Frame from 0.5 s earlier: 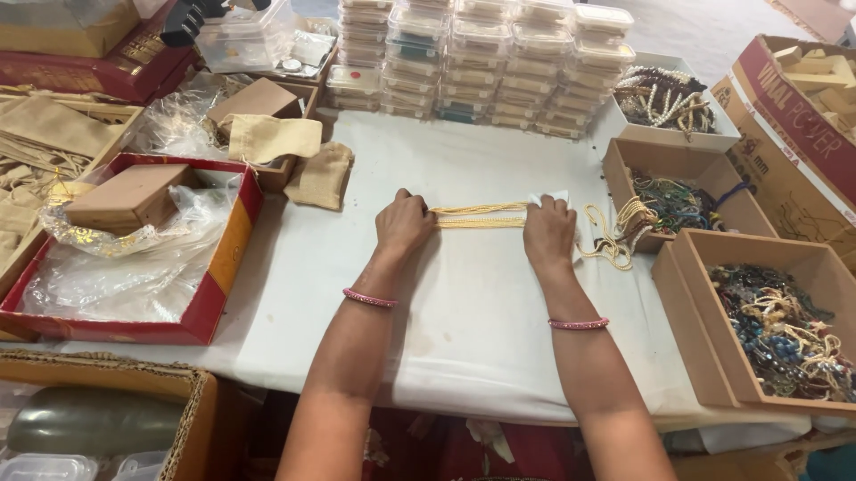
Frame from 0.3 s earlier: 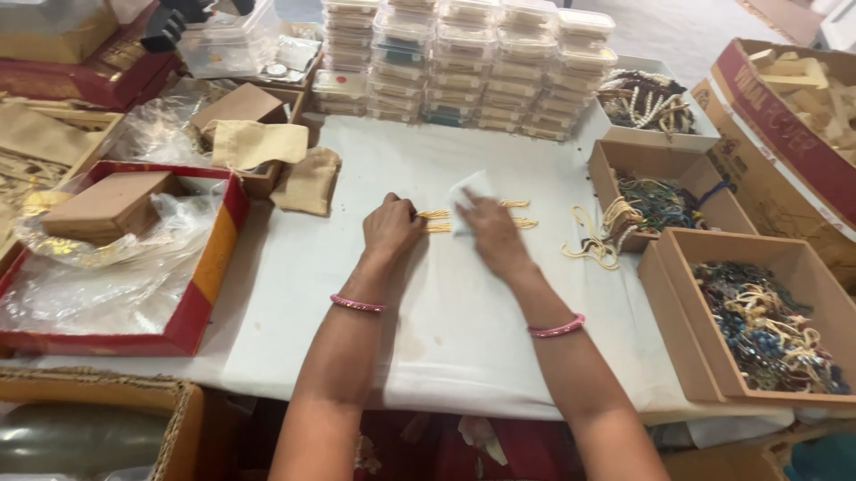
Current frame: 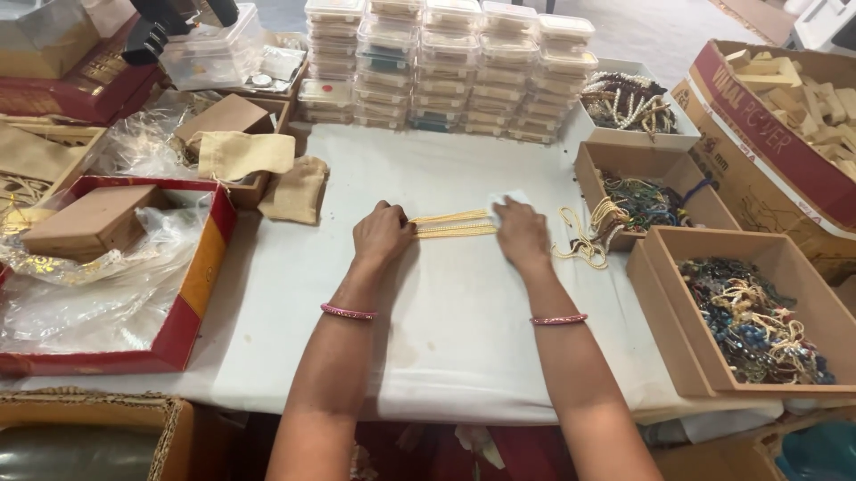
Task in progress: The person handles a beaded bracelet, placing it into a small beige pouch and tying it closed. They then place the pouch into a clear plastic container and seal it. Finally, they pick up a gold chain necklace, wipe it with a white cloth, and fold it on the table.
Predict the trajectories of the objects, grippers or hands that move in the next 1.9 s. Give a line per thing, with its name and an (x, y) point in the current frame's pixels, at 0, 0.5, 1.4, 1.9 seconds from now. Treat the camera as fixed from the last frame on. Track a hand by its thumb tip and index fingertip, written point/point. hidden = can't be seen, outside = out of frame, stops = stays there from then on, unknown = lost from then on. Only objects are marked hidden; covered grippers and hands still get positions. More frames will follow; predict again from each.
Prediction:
white cloth: (510, 203) (440, 227) (457, 210) (499, 188)
gold chain necklace: (455, 224) (481, 218) (462, 223) (457, 223)
right hand: (504, 222)/(491, 205) (452, 244)/(440, 238) (449, 236)/(448, 216) (507, 204)/(491, 190)

